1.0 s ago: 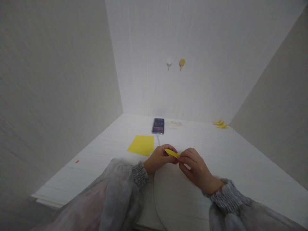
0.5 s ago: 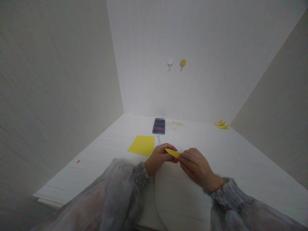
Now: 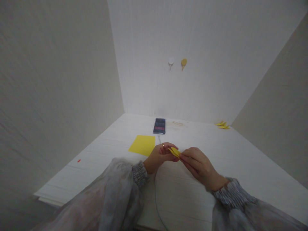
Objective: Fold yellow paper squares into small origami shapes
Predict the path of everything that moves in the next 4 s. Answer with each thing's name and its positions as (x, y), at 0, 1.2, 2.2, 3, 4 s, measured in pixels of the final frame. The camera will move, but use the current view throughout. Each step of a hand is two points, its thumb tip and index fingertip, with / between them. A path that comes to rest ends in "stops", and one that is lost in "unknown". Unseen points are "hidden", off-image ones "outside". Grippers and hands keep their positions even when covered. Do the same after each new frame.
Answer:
folded yellow origami paper: (175, 153) (176, 153) (173, 154) (176, 156) (182, 163)
left hand: (178, 159)/(177, 149) (180, 160)/(177, 154) (179, 159)/(176, 156) (178, 154)/(176, 154) (181, 163)/(178, 161)

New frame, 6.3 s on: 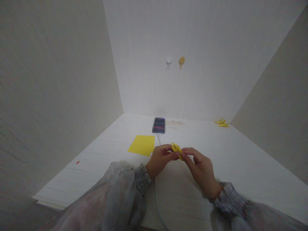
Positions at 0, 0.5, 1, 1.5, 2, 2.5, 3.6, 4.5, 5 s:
folded yellow origami paper: (177, 150) (177, 150) (178, 151) (177, 152) (179, 157) (179, 160) stops
left hand: (180, 154)/(181, 152) (180, 153)/(179, 153) (178, 150)/(176, 155) (178, 151)/(175, 155) (181, 155)/(180, 159) (182, 157)/(184, 162) (182, 159)/(182, 161) (182, 159)/(184, 159) (182, 160)/(184, 159)

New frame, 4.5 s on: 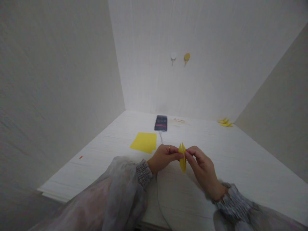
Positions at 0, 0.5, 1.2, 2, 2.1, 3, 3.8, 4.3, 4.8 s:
left hand: (185, 156)/(186, 157) (184, 157)/(186, 157) (185, 157)/(185, 159) (182, 152)/(182, 153) (181, 151)/(183, 153) (183, 155)/(183, 155) (181, 151)/(181, 154) (181, 148)/(176, 144) (182, 152)/(177, 144)
right hand: (187, 154)/(185, 157) (186, 153)/(186, 157) (185, 152)/(184, 157) (182, 154)/(181, 150) (181, 154)/(181, 151) (182, 155)/(183, 157) (181, 154)/(181, 157) (184, 154)/(181, 153) (185, 156)/(184, 153)

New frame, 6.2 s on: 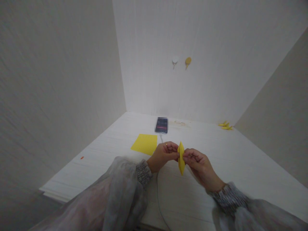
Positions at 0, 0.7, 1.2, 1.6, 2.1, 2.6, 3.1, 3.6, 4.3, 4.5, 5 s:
folded yellow origami paper: (181, 158) (181, 155) (182, 158) (184, 157) (183, 157) (183, 157) (181, 159) (179, 162) (178, 161) (178, 162) (176, 164)
left hand: (182, 155)/(180, 150) (181, 152)/(178, 149) (180, 152)/(181, 151) (182, 159)/(182, 153) (183, 158)/(178, 155) (183, 155)/(179, 153) (182, 153)/(175, 150) (182, 151)/(178, 154) (181, 148)/(179, 154) (180, 148)/(179, 155) (178, 146)/(176, 155)
right hand: (184, 159)/(184, 156) (185, 159)/(181, 154) (185, 162)/(183, 156) (187, 158)/(184, 156) (185, 156)/(187, 155) (184, 154)/(187, 154) (182, 156)/(187, 153) (181, 159)/(186, 154) (179, 158)/(185, 155) (179, 159)/(185, 155) (178, 161)/(183, 156)

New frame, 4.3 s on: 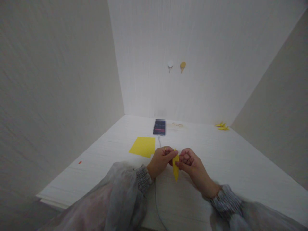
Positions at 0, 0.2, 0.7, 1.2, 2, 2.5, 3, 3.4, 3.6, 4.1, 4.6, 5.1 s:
folded yellow origami paper: (176, 164) (176, 165) (174, 166) (178, 168) (177, 168) (178, 164) (177, 157) (180, 147) (175, 148) (178, 157) (178, 156) (180, 155)
left hand: (178, 151)/(177, 157) (178, 151)/(177, 157) (176, 149)/(173, 158) (176, 149)/(177, 159) (176, 148)/(174, 158) (179, 154)/(176, 155) (174, 146)/(174, 153) (176, 145)/(174, 149) (178, 147)/(175, 150) (177, 151)/(178, 153) (176, 150)/(175, 149) (179, 158)/(175, 152)
right hand: (176, 161)/(183, 157) (176, 162)/(182, 157) (176, 164)/(181, 158) (179, 164)/(184, 158) (178, 165)/(182, 158) (178, 160)/(181, 156) (179, 157)/(178, 158) (183, 151)/(181, 151) (180, 155)/(175, 151) (184, 158)/(176, 151) (181, 157)/(176, 153) (181, 157)/(180, 154)

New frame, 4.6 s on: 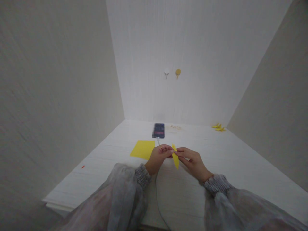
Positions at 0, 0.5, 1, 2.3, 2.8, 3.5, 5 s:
left hand: (174, 151)/(173, 150) (176, 158)/(173, 153) (176, 157)/(174, 155) (176, 154)/(174, 154) (178, 153)/(173, 150) (172, 147)/(171, 157) (176, 151)/(172, 156)
right hand: (179, 157)/(174, 154) (178, 157)/(177, 155) (178, 158)/(178, 156) (176, 154)/(181, 152) (175, 157)/(180, 153) (172, 161)/(176, 154) (172, 160)/(174, 166)

